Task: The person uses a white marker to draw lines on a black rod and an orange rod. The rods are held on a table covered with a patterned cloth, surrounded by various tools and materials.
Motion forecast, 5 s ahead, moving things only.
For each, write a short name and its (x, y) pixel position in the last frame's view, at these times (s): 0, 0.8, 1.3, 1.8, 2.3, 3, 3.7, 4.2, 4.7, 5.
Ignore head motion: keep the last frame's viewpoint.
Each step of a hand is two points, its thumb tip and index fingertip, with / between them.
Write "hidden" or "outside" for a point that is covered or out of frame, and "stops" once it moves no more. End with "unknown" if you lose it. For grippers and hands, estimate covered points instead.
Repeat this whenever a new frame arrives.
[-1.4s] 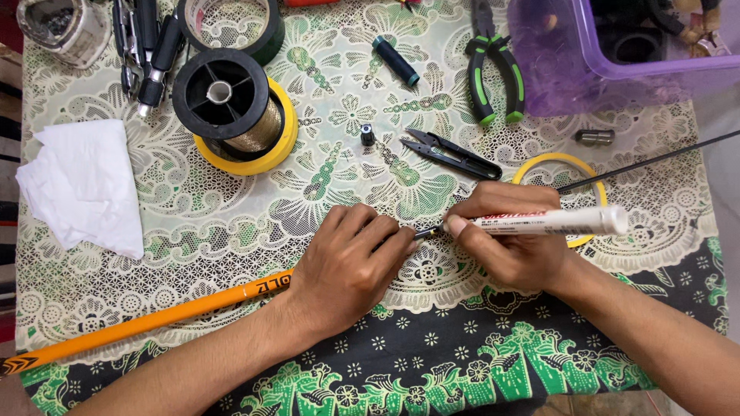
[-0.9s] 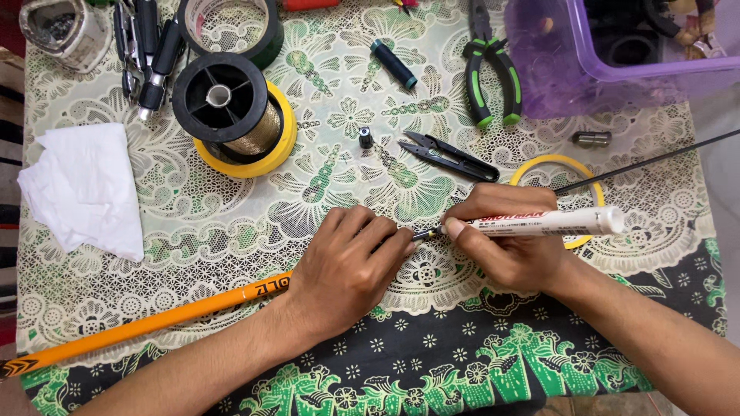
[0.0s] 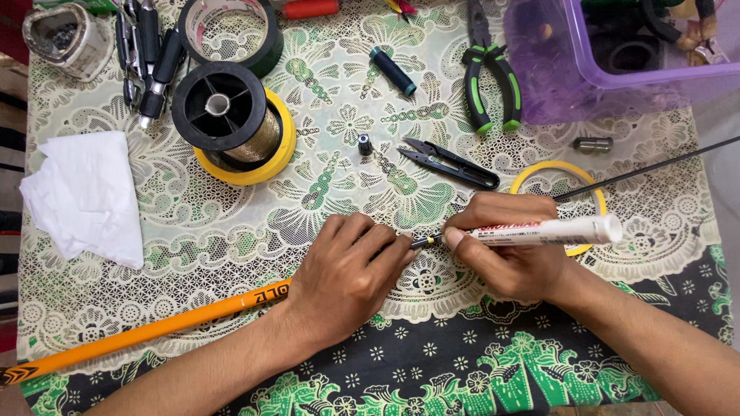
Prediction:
white marker: (534, 232) (534, 235) (532, 236) (531, 236) (530, 239) (530, 236) (527, 236) (526, 229) (524, 215) (515, 223)
left hand: (417, 250)/(405, 242) (416, 249)/(403, 244) (416, 250)/(404, 242) (416, 251)/(403, 242) (416, 251)/(400, 246) (414, 251)/(403, 248) (411, 251)/(400, 248) (411, 250)/(398, 249) stops
right hand: (450, 227)/(449, 241) (450, 227)/(446, 236) (448, 231)/(448, 244) (446, 232)/(444, 241) (444, 230)/(441, 236) (443, 231)/(440, 237) (442, 234)/(440, 242) (435, 234)/(434, 235) (433, 225)/(431, 228) (433, 228)/(433, 238)

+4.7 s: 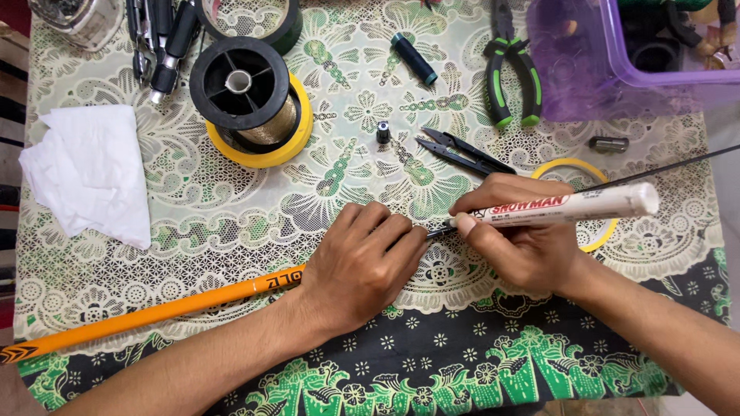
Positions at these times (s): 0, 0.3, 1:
white marker: (555, 208) (544, 216) (540, 222)

